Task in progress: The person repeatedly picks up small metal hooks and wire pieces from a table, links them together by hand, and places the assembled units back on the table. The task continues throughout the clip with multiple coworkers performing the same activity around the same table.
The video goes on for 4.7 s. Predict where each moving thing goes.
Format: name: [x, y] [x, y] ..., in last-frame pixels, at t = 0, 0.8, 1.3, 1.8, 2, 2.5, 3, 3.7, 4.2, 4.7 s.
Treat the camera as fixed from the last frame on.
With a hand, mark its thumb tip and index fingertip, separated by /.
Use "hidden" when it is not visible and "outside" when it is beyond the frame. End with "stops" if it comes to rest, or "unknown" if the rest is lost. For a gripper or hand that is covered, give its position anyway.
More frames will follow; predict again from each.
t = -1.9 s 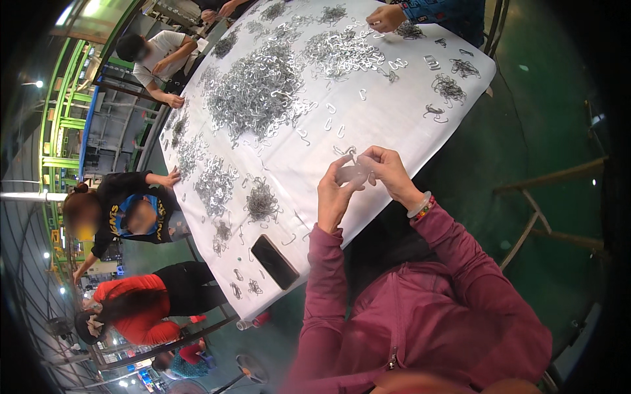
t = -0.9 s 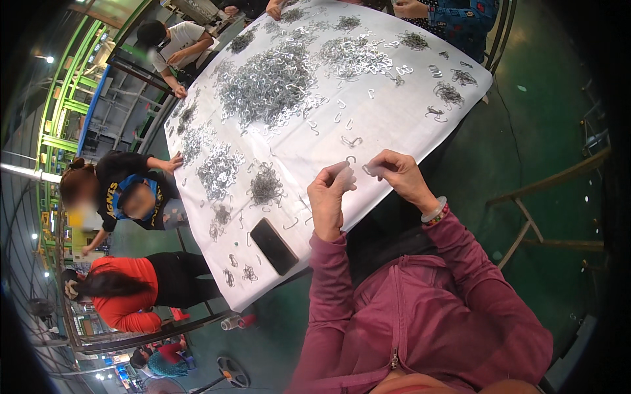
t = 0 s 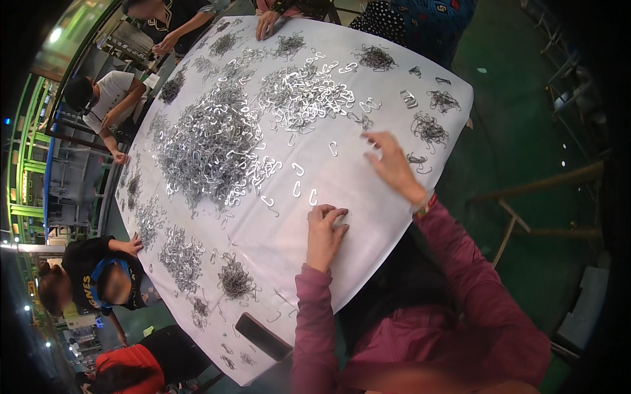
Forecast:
linked silver hook and wire: [333, 210] [316, 221] [328, 243] [340, 266] [342, 263] [335, 269] [337, 279] [335, 295] [351, 287] hidden
left hand: [337, 221]/[336, 206] [319, 224]/[309, 208] [335, 265]/[334, 257] [338, 266]/[335, 259] [341, 266]/[336, 259] [334, 271]/[331, 268] [331, 280]/[334, 276] [335, 295]/[326, 287] [348, 293]/[347, 286] [390, 274]/[381, 274]
right hand: [365, 157]/[362, 134] [323, 204]/[313, 211] [341, 251]/[334, 251] [343, 249]/[342, 254] [340, 247]/[344, 252] [332, 254]/[340, 251] [333, 268]/[333, 269] [338, 291]/[333, 287] [358, 277]/[350, 271] [390, 266]/[390, 261]

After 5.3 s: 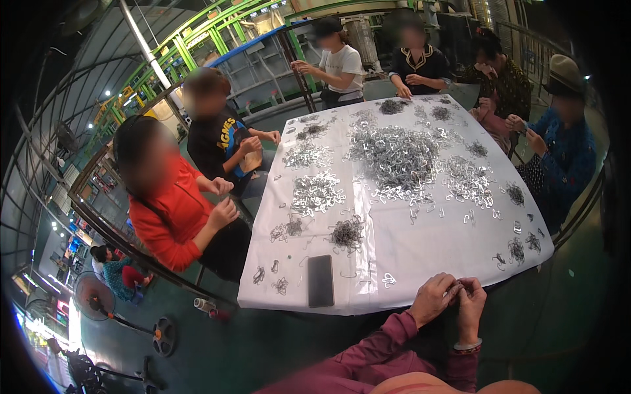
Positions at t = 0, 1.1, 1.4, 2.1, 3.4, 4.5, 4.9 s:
linked silver hook and wire: hidden [435, 248] [432, 257] [438, 263] [435, 275] hidden hidden
linked silver hook and wire: [471, 217] [471, 217] [471, 217] [471, 217] [471, 217] [473, 218] [448, 248]
left hand: [457, 285]/[451, 283] [428, 242]/[430, 247] [427, 247]/[428, 251] [437, 263]/[429, 268] [432, 277]/[426, 279] [442, 234]/[446, 227] [442, 253]/[446, 241]
right hand: [458, 286]/[459, 283] [449, 243]/[442, 240] [449, 255]/[440, 256] [442, 268]/[442, 269] [441, 281]/[442, 270] [470, 224]/[475, 217] [454, 251]/[451, 248]

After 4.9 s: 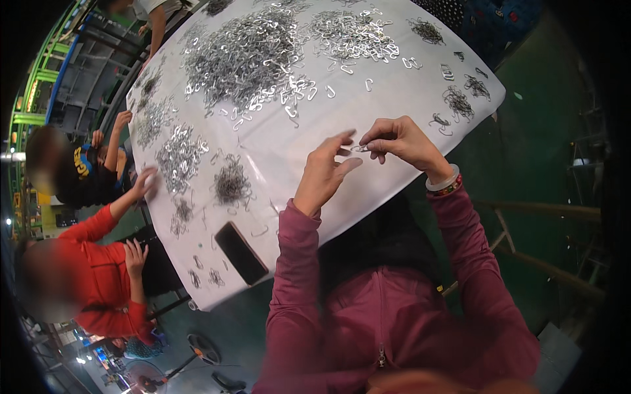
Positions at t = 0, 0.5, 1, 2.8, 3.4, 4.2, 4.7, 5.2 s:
linked silver hook and wire: [359, 149] [353, 179] [363, 207] hidden hidden hidden hidden hidden
flat silver hook: hidden hidden hidden hidden [309, 197] [334, 187] [320, 141] [320, 141]
left hand: [355, 155]/[352, 136] [334, 188]/[326, 187] [344, 209]/[337, 211] [342, 170]/[322, 156] [307, 204]/[303, 199] [326, 191]/[332, 181] [305, 144]/[281, 125] [223, 143]/[218, 147]
right hand: [370, 145]/[363, 141] [364, 166]/[354, 138] [366, 192]/[354, 164] [383, 125]/[378, 111] [385, 164]/[375, 160] [351, 179]/[333, 183] [367, 128]/[359, 118] [367, 148]/[357, 142]

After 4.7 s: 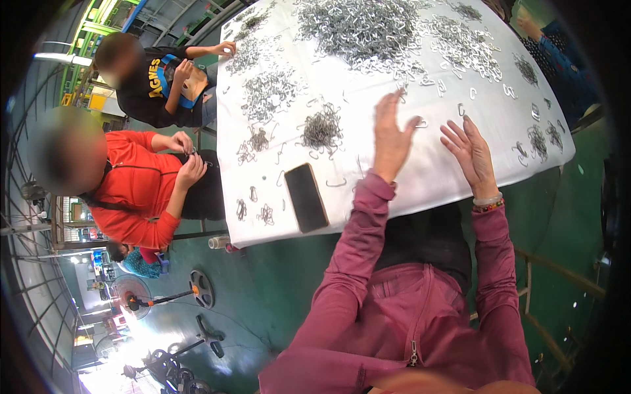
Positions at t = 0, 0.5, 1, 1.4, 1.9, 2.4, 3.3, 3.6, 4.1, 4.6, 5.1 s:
linked silver hook and wire: hidden [320, 105] [431, 126] [448, 181] [454, 197] [479, 216] [463, 238] [454, 240] [463, 270] [471, 308] [451, 230]
left hand: [413, 118]/[398, 92] [320, 94]/[313, 96] [413, 115]/[411, 106] [430, 178]/[433, 171] [441, 200]/[436, 200] [470, 228]/[469, 223] [458, 248]/[446, 253] [447, 244]/[430, 250] [457, 274]/[445, 267] [453, 329]/[452, 311] [440, 232]/[424, 237]
right hand: [466, 127]/[459, 118] [458, 147]/[449, 139] [457, 152]/[437, 143] [464, 178]/[455, 192] [468, 183]/[464, 201] [494, 192]/[487, 209] [478, 208]/[477, 230] [473, 226]/[469, 244] [471, 258]/[467, 268] [487, 305]/[492, 308] [466, 225]/[458, 242]

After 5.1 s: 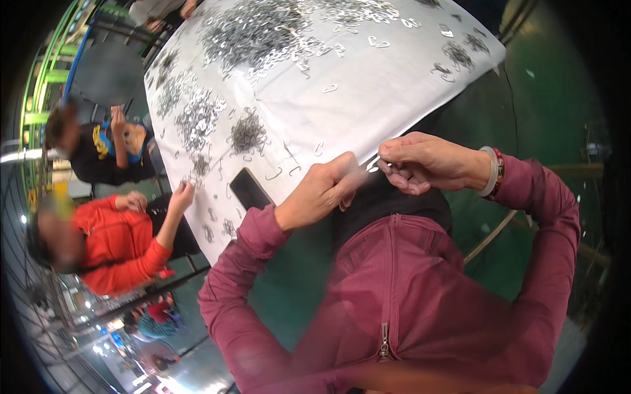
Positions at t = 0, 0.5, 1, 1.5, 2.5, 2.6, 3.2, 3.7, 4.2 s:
linked silver hook and wire: [375, 164] [378, 164] [384, 177] [376, 118] [372, 111] [371, 112] [372, 111] [375, 120] [382, 121]
left hand: [365, 172]/[354, 184] [366, 169]/[352, 185] [379, 193]/[365, 200] [369, 142]/[365, 145] [350, 129]/[352, 130] [351, 129]/[352, 131] [349, 126]/[353, 132] [368, 145]/[367, 143] [375, 147]/[372, 142]
right hand: [385, 152]/[388, 173] [390, 150]/[387, 167] [398, 149]/[398, 167] [388, 101]/[388, 119] [384, 88]/[386, 109] [383, 90]/[386, 111] [383, 85]/[389, 107] [380, 96]/[383, 114] [387, 100]/[379, 102]

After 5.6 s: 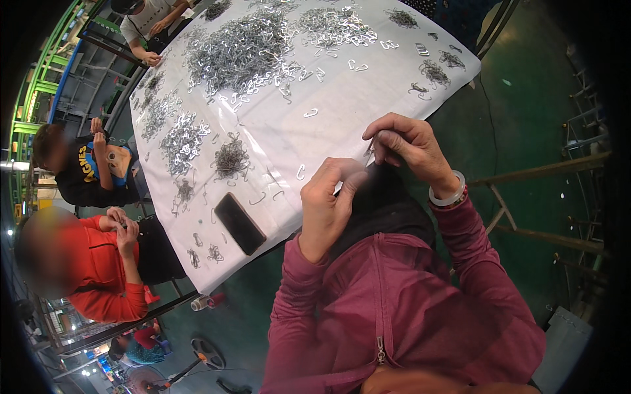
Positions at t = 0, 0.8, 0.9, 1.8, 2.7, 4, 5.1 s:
linked silver hook and wire: [371, 153] [370, 156] [360, 158] [348, 158] [351, 153] stops
left hand: [362, 174]/[360, 169] [353, 166]/[354, 165] [345, 162]/[347, 162] [328, 161]/[331, 158] [340, 166]/[336, 159] [343, 163]/[339, 169] [339, 165]/[334, 171]
right hand: [379, 134]/[367, 135] [380, 134]/[370, 131] [374, 136]/[365, 133] [363, 156]/[361, 146] [363, 139]/[358, 132] [359, 138]/[351, 125] [357, 134]/[352, 128]

